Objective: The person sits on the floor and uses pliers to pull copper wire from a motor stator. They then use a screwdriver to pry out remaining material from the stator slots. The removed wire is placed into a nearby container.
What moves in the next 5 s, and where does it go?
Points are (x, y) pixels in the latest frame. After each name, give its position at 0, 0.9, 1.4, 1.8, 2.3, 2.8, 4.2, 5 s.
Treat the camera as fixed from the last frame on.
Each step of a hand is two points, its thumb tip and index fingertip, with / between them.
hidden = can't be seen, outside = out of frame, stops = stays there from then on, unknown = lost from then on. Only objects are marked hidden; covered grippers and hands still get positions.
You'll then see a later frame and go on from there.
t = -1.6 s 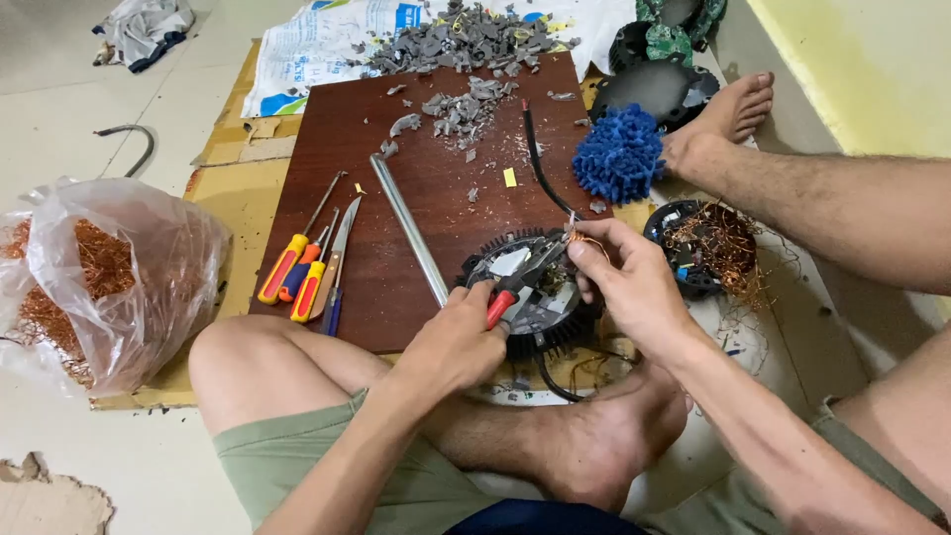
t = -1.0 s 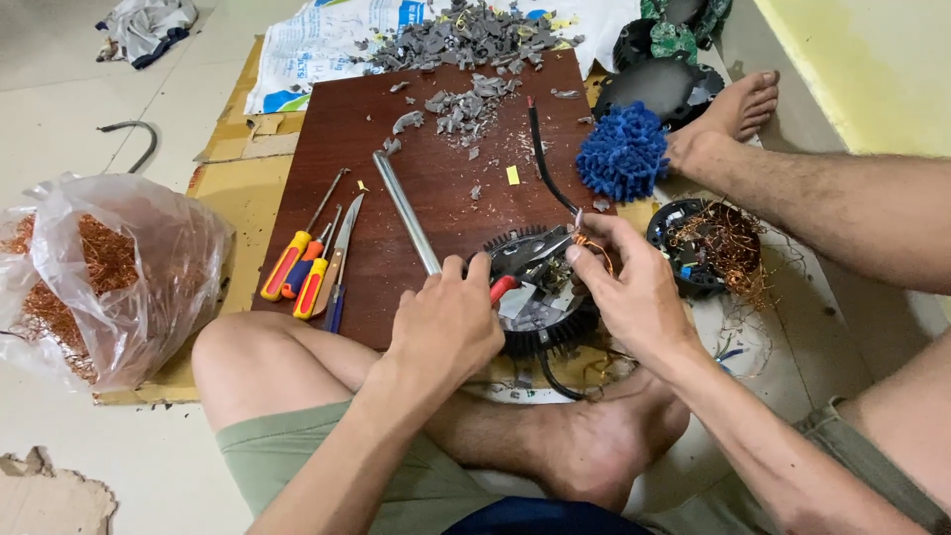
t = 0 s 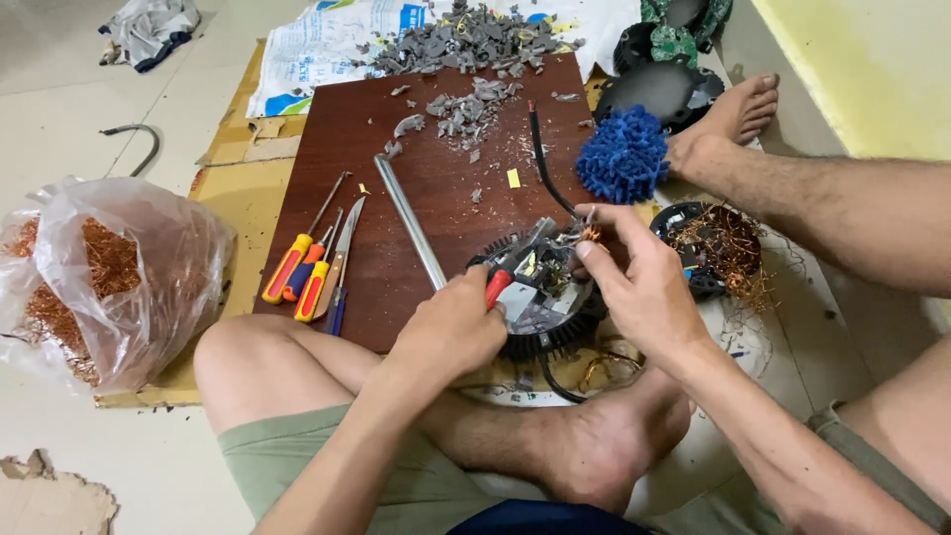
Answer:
red and black pliers: (508, 267) (522, 285) (525, 288) (526, 295) (538, 301) (539, 279) (515, 247) (562, 211)
small copper wire coil on core: (588, 232) (576, 251) (572, 258) (588, 247) (581, 242) (582, 248) (533, 202) (573, 171)
left hand: (496, 311)/(483, 281) (511, 327)/(502, 282) (509, 337)/(504, 308) (522, 325)/(524, 335) (539, 318)/(558, 342) (517, 326)/(504, 270) (558, 263)/(528, 271) (581, 241)/(549, 243)
right hand: (588, 249)/(579, 212) (583, 238)/(577, 250) (578, 247)/(574, 259) (580, 257)/(585, 242) (583, 240)/(577, 234) (589, 234)/(589, 247) (581, 248)/(577, 240) (540, 304)/(541, 289)

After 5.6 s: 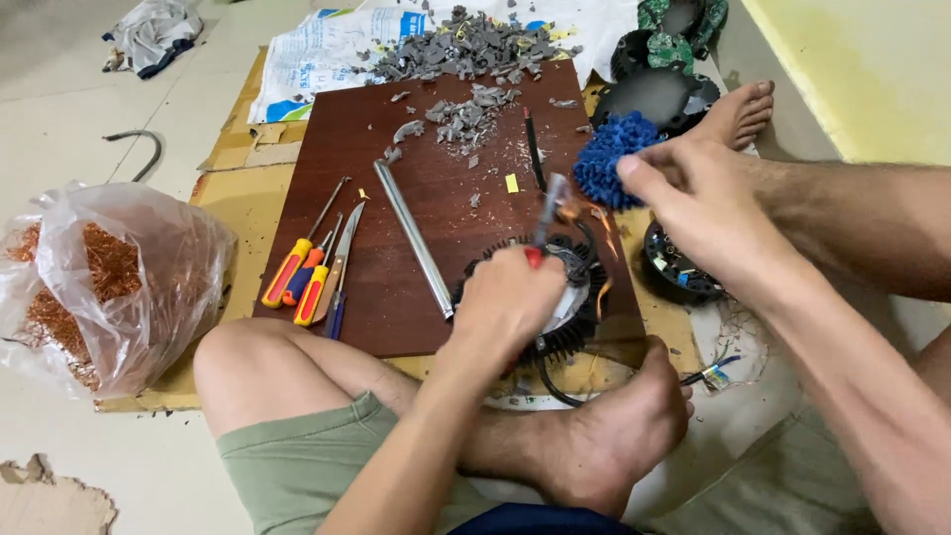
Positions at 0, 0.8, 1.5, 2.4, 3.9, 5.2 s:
red and black pliers: (536, 250) (563, 272) (563, 266) (559, 272) (545, 303) (550, 269)
small copper wire coil on core: (568, 210) (593, 234) (601, 224) (623, 225) (613, 242) (601, 262)
left hand: (543, 270)/(543, 292) (590, 291)/(591, 298) (574, 301)/(574, 297) (544, 308)/(533, 288) (551, 358)/(549, 370) (537, 309)/(528, 283)
right hand: (628, 169)/(641, 165) (580, 247)/(596, 218) (580, 229)/(584, 238) (632, 208)/(616, 210) (616, 213)/(594, 226) (600, 241)/(585, 240)

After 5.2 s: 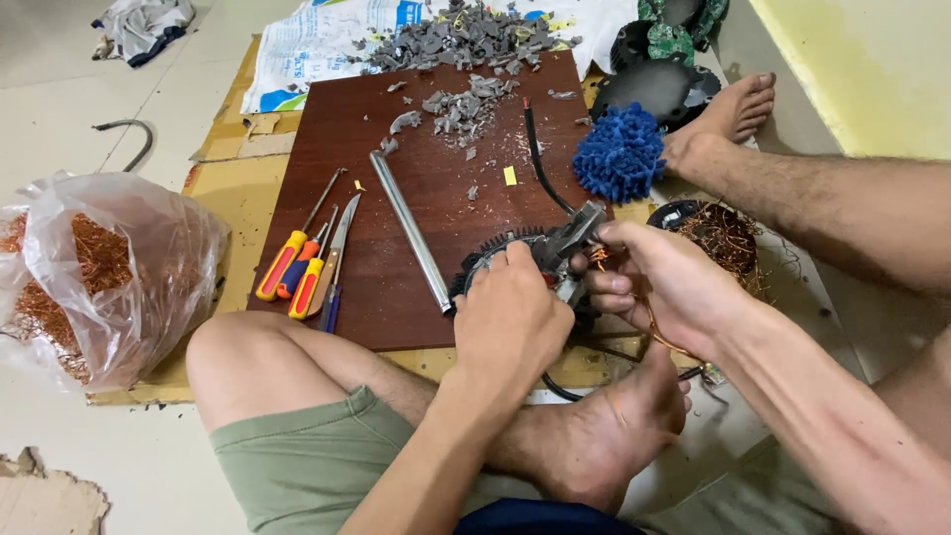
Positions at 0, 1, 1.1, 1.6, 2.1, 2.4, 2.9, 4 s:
red and black pliers: (547, 260) (549, 255) (547, 255) (535, 250) (562, 272) (564, 272) (530, 268) (563, 271)
small copper wire coil on core: (599, 253) (608, 236) (607, 235) (626, 226) (608, 255) (609, 255) (640, 238) (621, 236)
left hand: (534, 300)/(525, 274) (530, 304)/(523, 271) (530, 305)/(523, 271) (535, 288)/(522, 267) (578, 285)/(582, 285) (582, 284)/(583, 285) (567, 291)/(557, 286) (546, 314)/(538, 291)
right hand: (599, 231)/(583, 230) (590, 236)/(583, 226) (588, 241)/(587, 232) (632, 199)/(620, 191) (585, 228)/(581, 242) (588, 227)/(590, 242) (641, 209)/(621, 214) (638, 215)/(598, 225)

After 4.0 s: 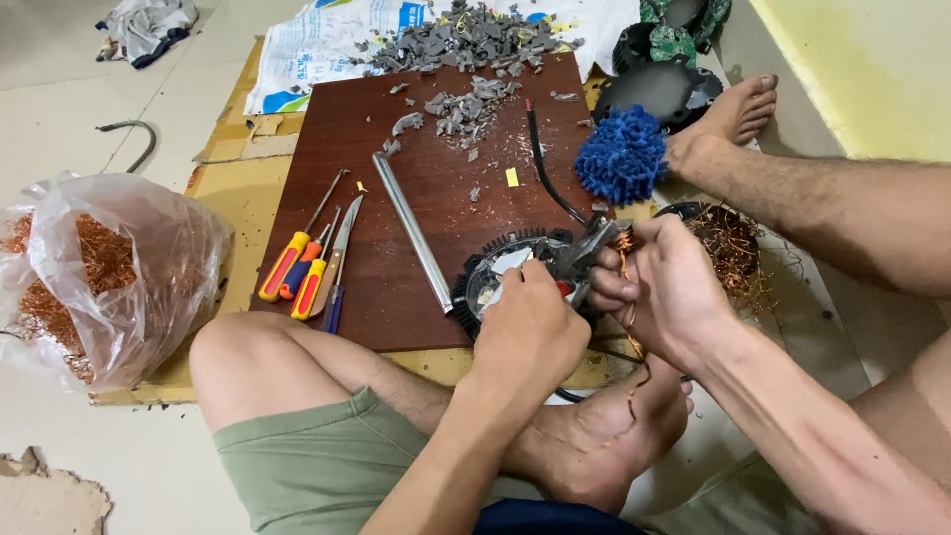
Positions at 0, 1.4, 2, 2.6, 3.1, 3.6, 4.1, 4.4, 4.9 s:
red and black pliers: (566, 273) (548, 253) (554, 271) (558, 254) (551, 279) (553, 274) (551, 278) (556, 275) (547, 262)
small copper wire coil on core: (624, 239) (608, 246) (606, 251) (612, 247) (603, 254) (608, 247) (589, 236) (589, 232) (593, 229)
left hand: (549, 316)/(541, 293) (527, 303)/(519, 264) (552, 306)/(532, 295) (536, 303)/(531, 267) (546, 327)/(532, 300) (542, 318)/(533, 291) (562, 314)/(543, 312) (575, 306)/(566, 303) (547, 300)/(526, 292)
right hand: (641, 218)/(601, 228) (621, 233)/(599, 223) (604, 220)/(587, 228) (622, 219)/(588, 224) (600, 221)/(596, 244) (611, 200)/(598, 229) (585, 227)/(586, 230) (592, 217)/(591, 219) (577, 229)/(580, 229)

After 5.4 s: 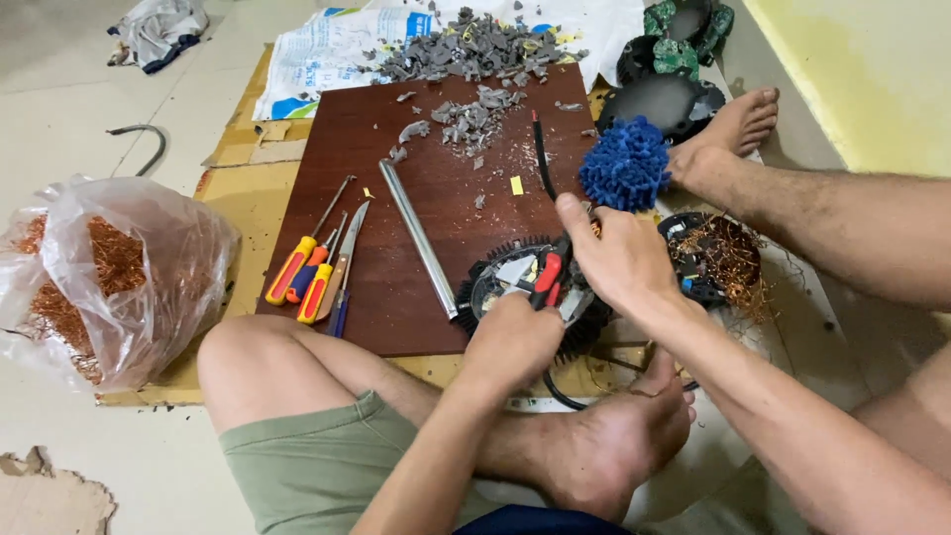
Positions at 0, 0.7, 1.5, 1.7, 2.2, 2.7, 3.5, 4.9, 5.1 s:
red and black pliers: (551, 273) (563, 270) (573, 278) (565, 290) (563, 285) (553, 273) (544, 302) (533, 292) (536, 292)
small copper wire coil on core: (593, 226) (587, 231) (588, 233) (589, 233) (590, 235) (581, 229) (573, 262) (598, 246) (598, 239)
left hand: (549, 315)/(544, 335) (571, 287)/(579, 336) (582, 286)/(604, 316) (566, 300)/(592, 330) (576, 317)/(573, 336) (567, 319)/(548, 295) (537, 351)/(529, 332) (507, 343)/(507, 276) (509, 339)/(502, 267)
right hand: (567, 201)/(590, 255) (574, 196)/(579, 259) (594, 212)/(597, 264) (575, 226)/(605, 281) (588, 216)/(585, 249) (579, 224)/(588, 263) (573, 280)/(579, 274) (580, 273)/(591, 239) (594, 263)/(599, 228)

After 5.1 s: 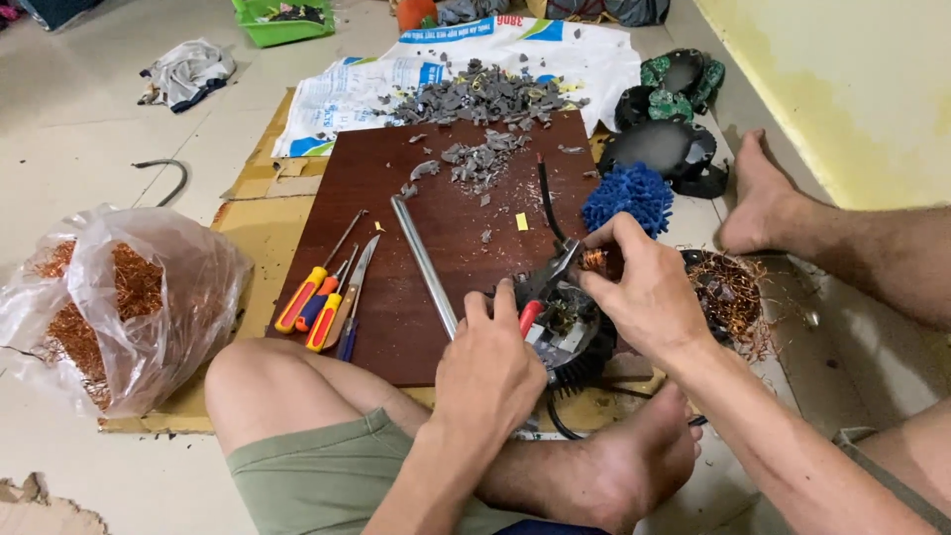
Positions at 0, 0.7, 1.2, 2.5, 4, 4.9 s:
left hand: (508, 352)/(501, 284) (556, 351)/(552, 323) (560, 341)/(552, 316) (516, 349)/(519, 277) (506, 357)/(525, 287) (521, 354)/(527, 300)
right hand: (589, 281)/(593, 248) (577, 287)/(582, 259) (587, 251)/(586, 269) (574, 253)/(562, 256) (583, 295)/(582, 293) (581, 292)/(584, 280)

